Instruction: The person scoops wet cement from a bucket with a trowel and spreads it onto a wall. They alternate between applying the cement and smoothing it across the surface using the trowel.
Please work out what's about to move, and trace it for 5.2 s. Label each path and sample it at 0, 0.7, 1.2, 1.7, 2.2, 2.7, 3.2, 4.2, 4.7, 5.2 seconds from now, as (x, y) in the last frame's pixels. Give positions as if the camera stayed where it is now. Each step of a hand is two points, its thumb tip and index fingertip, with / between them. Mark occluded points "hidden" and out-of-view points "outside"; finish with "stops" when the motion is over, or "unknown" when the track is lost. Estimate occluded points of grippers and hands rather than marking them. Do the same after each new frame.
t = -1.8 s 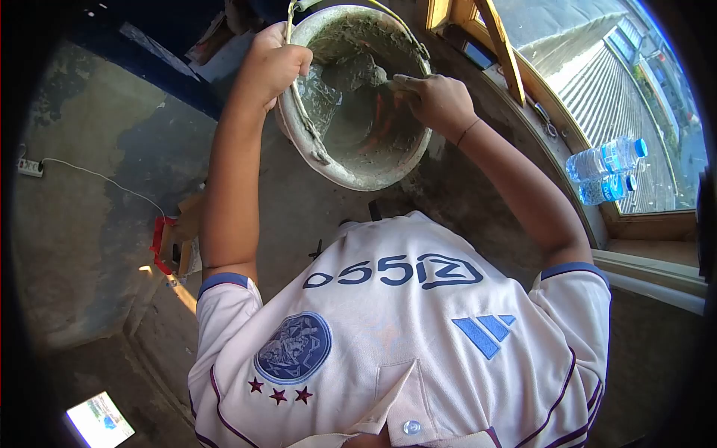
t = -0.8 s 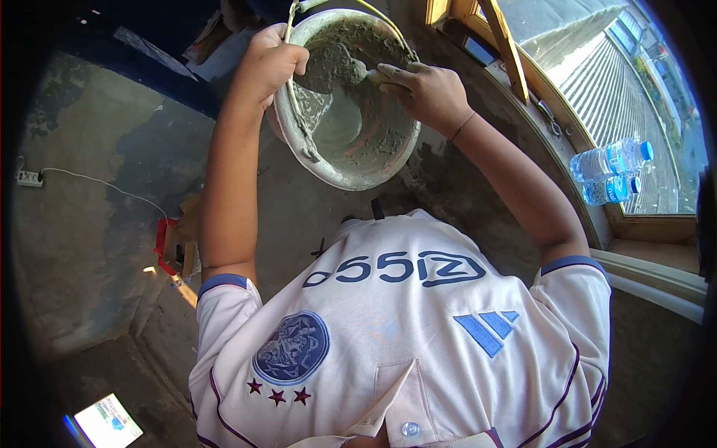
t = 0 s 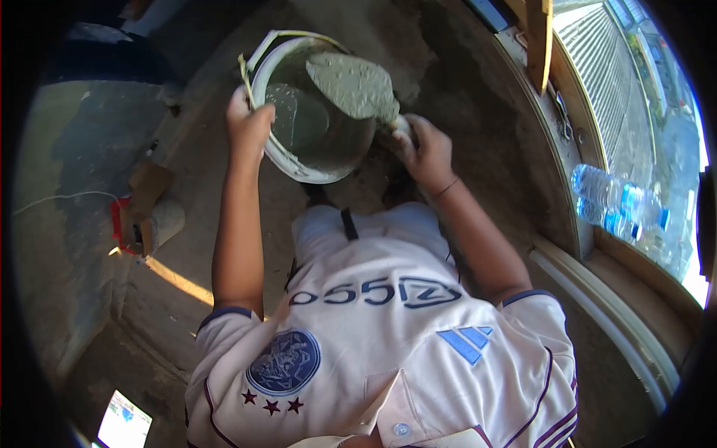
cement-stained bucket: (314, 110) (320, 166) stops
cement trowel: (367, 96) (381, 123) (380, 116) (380, 122) (377, 117) (385, 119) (381, 118) (377, 121) (377, 120) (377, 106)
left hand: (271, 111)/(269, 86) (305, 180)/(299, 173) (307, 178)/(302, 171) (309, 181)/(303, 174) (310, 180)/(307, 175) (311, 180)/(307, 174) (311, 181)/(306, 175) (313, 176)/(308, 171) stops
right hand: (398, 134)/(406, 120) (382, 145)/(384, 148) (381, 133)/(381, 143) (378, 140)/(380, 146) (378, 138)/(377, 145) (384, 142)/(383, 152) (378, 140)/(381, 146) (376, 139)/(379, 147) (374, 141)/(378, 145) (373, 130)/(375, 137)

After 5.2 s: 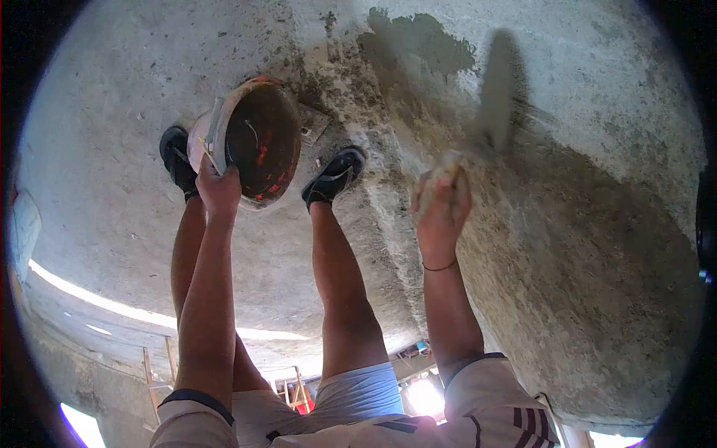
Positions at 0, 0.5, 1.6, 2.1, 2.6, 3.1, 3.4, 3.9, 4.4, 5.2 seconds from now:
cement-stained bucket: (249, 141) (248, 142) (247, 139) (247, 140) (247, 139) (249, 138) (247, 139) (241, 143) (252, 139) (254, 127)
cement trowel: (493, 118) (478, 108) (473, 124) (451, 129) (451, 135) (470, 135) (481, 146) (268, 169) (264, 149) (263, 106)
left hand: (230, 165)/(219, 149) (228, 164)/(220, 151) (228, 160)/(221, 148) (228, 159)/(219, 149) (228, 159)/(220, 151) (229, 158)/(219, 148) (228, 161)/(220, 147) (227, 162)/(219, 155) (225, 161)/(220, 142) (216, 153)/(215, 142)
right hand: (460, 175)/(440, 174) (452, 165)/(436, 163) (439, 180)/(422, 182) (425, 183)/(415, 181) (424, 187)/(417, 181) (438, 187)/(424, 183) (439, 191)/(426, 191) (292, 188)/(301, 184) (287, 168)/(289, 167) (287, 137)/(296, 127)

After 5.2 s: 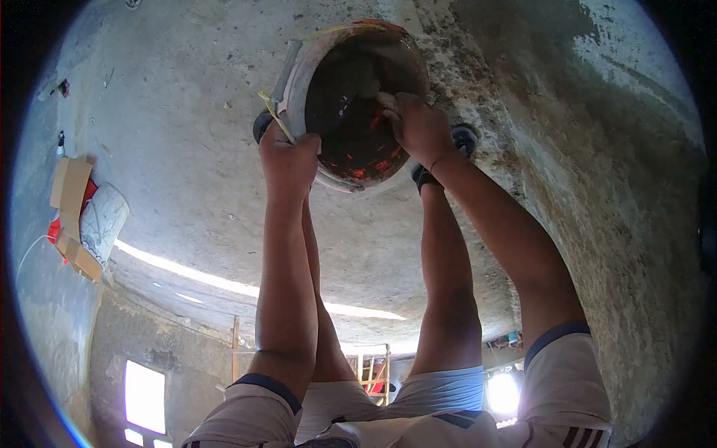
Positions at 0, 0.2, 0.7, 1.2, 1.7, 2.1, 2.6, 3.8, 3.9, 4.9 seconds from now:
cement-stained bucket: (353, 105) (351, 102) (350, 102) (349, 99) (346, 105) (332, 112) stops
cement trowel: (361, 83) (360, 86) (405, 114) (553, 113) (602, 123) (570, 114) (641, 169) (644, 157) (648, 166) (638, 152)
left hand: (312, 137)/(309, 124) (309, 134)/(307, 121) (311, 133)/(301, 110) (311, 130)/(304, 113) (305, 135)/(296, 120) (299, 142)/(285, 129) stops
right hand: (392, 115)/(401, 104) (402, 119)/(408, 101) (430, 161)/(444, 142) (526, 164)/(531, 157) (578, 194)/(560, 182) (547, 176)/(548, 166) (590, 220)/(578, 192) (595, 216)/(586, 200) (593, 221)/(582, 203) (597, 226)/(583, 214)

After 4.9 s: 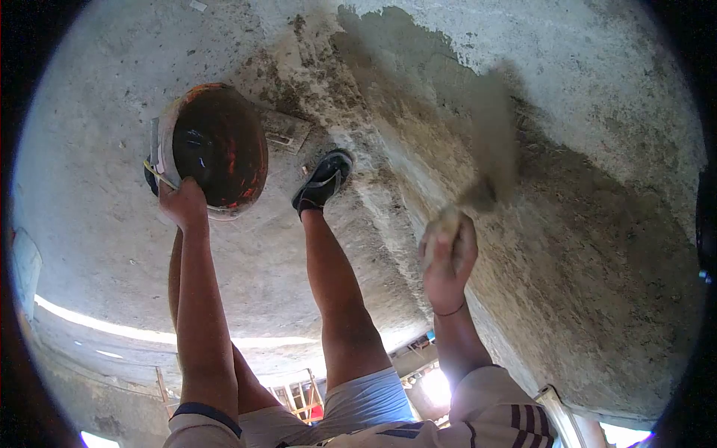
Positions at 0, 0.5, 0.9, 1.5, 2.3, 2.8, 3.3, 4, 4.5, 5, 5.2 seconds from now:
cement-stained bucket: (212, 150) (212, 150) (212, 150) (212, 150) (213, 148) (214, 149) (214, 148) (214, 150) (211, 150) (202, 161) (199, 161)
cement trowel: (494, 159) (502, 148) (451, 127) (487, 138) (507, 165) (484, 166) (486, 167) (453, 139) (369, 163) (242, 162) (246, 149)
right hand: (453, 231)/(442, 222) (438, 210)/(436, 202) (417, 198)/(411, 193) (442, 211)/(431, 204) (454, 226)/(445, 211) (447, 239)/(437, 224) (453, 240)/(445, 225) (428, 201)/(424, 196) (358, 217)/(360, 211) (277, 193)/(282, 176) (282, 180)/(285, 164)

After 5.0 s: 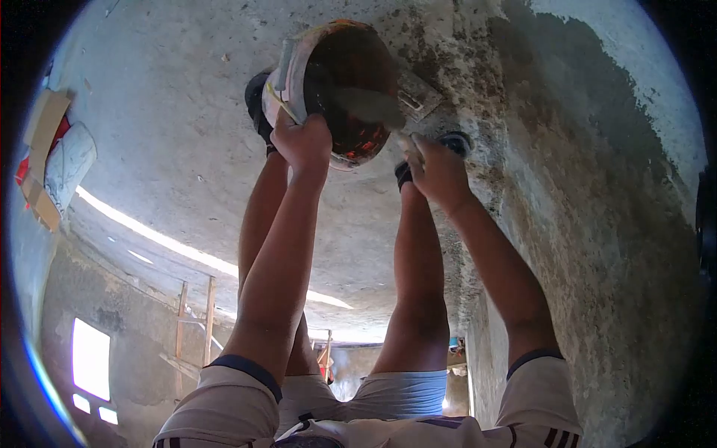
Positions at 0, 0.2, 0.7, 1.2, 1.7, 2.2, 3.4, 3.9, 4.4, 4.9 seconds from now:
cement-stained bucket: (336, 93) (333, 92) (334, 94) (338, 93) (340, 93) (340, 93) (354, 91) stops
cement trowel: (379, 110) (382, 99) (366, 126) (354, 98) (357, 84) (365, 88) (653, 235) (642, 227) (638, 230) (632, 226)
left hand: (309, 113)/(300, 104) (310, 115)/(302, 105) (316, 118)/(309, 107) (316, 120)/(306, 103) (315, 116)/(306, 104) (316, 119)/(300, 101) (316, 110)/(300, 91) stops
right hand: (409, 156)/(418, 140) (414, 144)/(420, 128) (387, 154)/(389, 146) (374, 122)/(374, 117) (383, 118)/(390, 105) (394, 125)/(406, 106) (599, 299)/(591, 276) (593, 291)/(590, 267) (590, 293)/(583, 270) (583, 284)/(575, 262)

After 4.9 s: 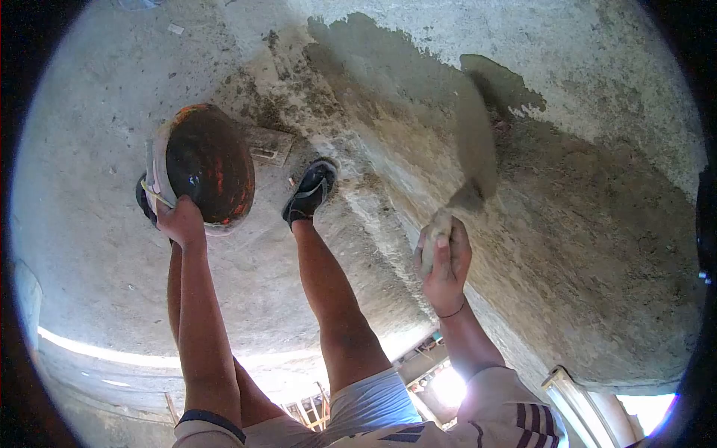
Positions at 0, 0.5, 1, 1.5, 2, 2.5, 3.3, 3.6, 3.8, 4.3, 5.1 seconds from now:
cement-stained bucket: (203, 168) (202, 168) (201, 168) (202, 168) (202, 166) (202, 167) (202, 165) (202, 167) (201, 168) (203, 166) (177, 313)
cement trowel: (476, 157) (467, 148) (484, 169) (562, 185) (563, 181) (534, 160) (532, 149) (472, 119) (564, 192) (557, 200) (474, 375)
left hand: (181, 196)/(164, 186) (180, 195)/(167, 188) (179, 197)/(166, 188) (179, 194)/(167, 186) (178, 196)/(164, 188) (179, 196)/(166, 190) (179, 192)/(165, 183) (178, 195)/(165, 185) (179, 195)/(165, 184) (179, 195)/(166, 187) (158, 368)/(120, 325)
right hand: (444, 237)/(434, 221) (445, 232)/(434, 223) (446, 251)/(441, 233) (479, 246)/(471, 217) (482, 247)/(468, 221) (472, 242)/(459, 217) (478, 236)/(462, 205) (451, 217)/(438, 192) (485, 250)/(471, 221) (480, 267)/(474, 230) (451, 437)/(440, 416)

